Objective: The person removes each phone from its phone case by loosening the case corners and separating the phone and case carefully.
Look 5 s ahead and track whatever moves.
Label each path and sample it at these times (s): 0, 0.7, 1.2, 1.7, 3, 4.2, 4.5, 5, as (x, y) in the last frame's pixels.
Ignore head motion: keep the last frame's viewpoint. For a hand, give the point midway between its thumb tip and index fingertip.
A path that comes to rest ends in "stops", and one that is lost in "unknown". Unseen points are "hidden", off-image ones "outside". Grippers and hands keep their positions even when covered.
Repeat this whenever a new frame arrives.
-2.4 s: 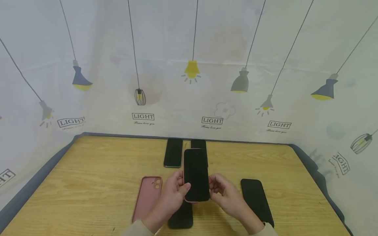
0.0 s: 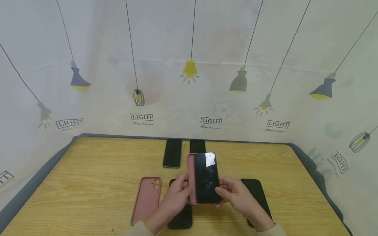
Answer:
black smartphone: (207, 178) (216, 174) (222, 169) (226, 163) (227, 157) (224, 156) stops
pink phone case: (194, 179) (200, 184) (203, 187) (207, 191) (211, 198) (213, 200) stops
left hand: (194, 178) (195, 182) (198, 186) (200, 190) (204, 197) stops
right hand: (212, 183) (220, 180) (226, 175) (230, 170) (233, 161) stops

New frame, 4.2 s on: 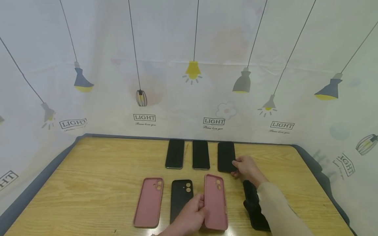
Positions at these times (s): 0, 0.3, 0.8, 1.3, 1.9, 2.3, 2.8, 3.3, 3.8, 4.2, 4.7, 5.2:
pink phone case: (216, 202) (216, 202) (216, 202) (216, 203) (216, 203) (216, 204) (216, 204) (216, 206) (208, 190) stops
black smartphone: (253, 202) (253, 202) (253, 202) (253, 202) (253, 202) (253, 202) (253, 202) (253, 202) (253, 202) (260, 208) (256, 203) (244, 194)
black phone case: (253, 203) (253, 203) (253, 203) (253, 203) (253, 203) (253, 203) (253, 203) (253, 203) (253, 203) (261, 212) (257, 207) (247, 197)
right hand: (232, 161) (232, 160) (233, 161) (233, 160) (236, 161) (240, 164) (246, 171) (256, 179) (256, 187) (256, 189) (250, 179) (238, 173)

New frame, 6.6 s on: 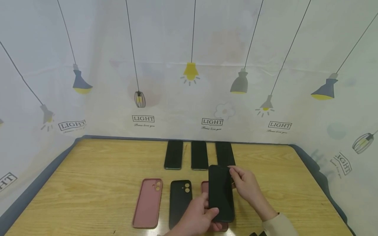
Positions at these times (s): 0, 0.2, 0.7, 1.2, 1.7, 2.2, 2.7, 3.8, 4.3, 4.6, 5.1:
black smartphone: (221, 193) (221, 194) (222, 199) (223, 200) (224, 200) (223, 200) (218, 192) (210, 179) stops
black phone case: (221, 195) (221, 196) (222, 201) (223, 202) (224, 201) (223, 201) (218, 194) (210, 180) stops
left hand: (218, 200) (218, 201) (219, 206) (220, 206) (218, 207) (217, 206) (214, 195) (207, 186) stops
right hand: (227, 166) (227, 167) (227, 171) (227, 173) (229, 172) (228, 170) (227, 170) (217, 186) stops

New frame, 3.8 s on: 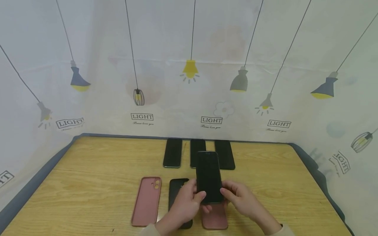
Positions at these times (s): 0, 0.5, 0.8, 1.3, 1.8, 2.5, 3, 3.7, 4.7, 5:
black smartphone: (209, 177) (208, 176) (208, 176) (208, 176) (208, 175) (210, 178) (215, 181) (219, 182) (225, 180) (230, 176)
black phone case: (209, 178) (208, 177) (208, 178) (208, 177) (208, 177) (210, 179) (214, 181) (206, 183) (212, 184) (217, 187)
left hand: (206, 184) (205, 183) (206, 183) (205, 183) (205, 180) (207, 184) (212, 186) (214, 187) (218, 188) (219, 191)
right hand: (216, 185) (216, 185) (217, 185) (217, 184) (218, 183) (221, 190) (222, 191) (222, 192) (232, 184) (235, 181)

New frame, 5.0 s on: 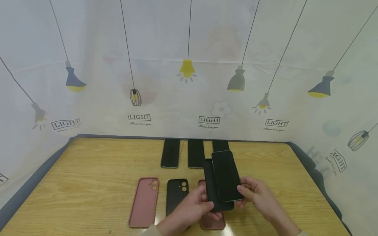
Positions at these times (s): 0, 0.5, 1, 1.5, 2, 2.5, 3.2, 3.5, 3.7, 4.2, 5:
black smartphone: (227, 176) (233, 172) (238, 168) (242, 164) (246, 158) (248, 158) (248, 160) (248, 158) (247, 158) (247, 155) (247, 155)
black phone case: (214, 187) (220, 191) (226, 198) (231, 199) (235, 201) (236, 204) (239, 205) (240, 206) stops
left hand: (217, 191) (218, 198) (222, 203) (225, 207) (228, 211) (229, 213) (230, 216) (231, 216) (232, 216) (232, 216) (235, 216)
right hand: (233, 181) (239, 176) (243, 173) (247, 170) (251, 163) (253, 163) (254, 163) (251, 163) (251, 165) (251, 163) (252, 161)

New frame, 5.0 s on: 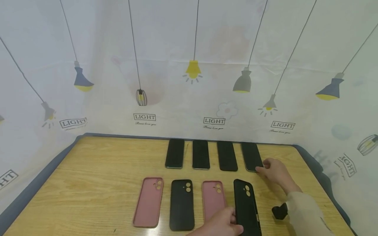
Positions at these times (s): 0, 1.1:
right hand: (257, 163) (241, 165)

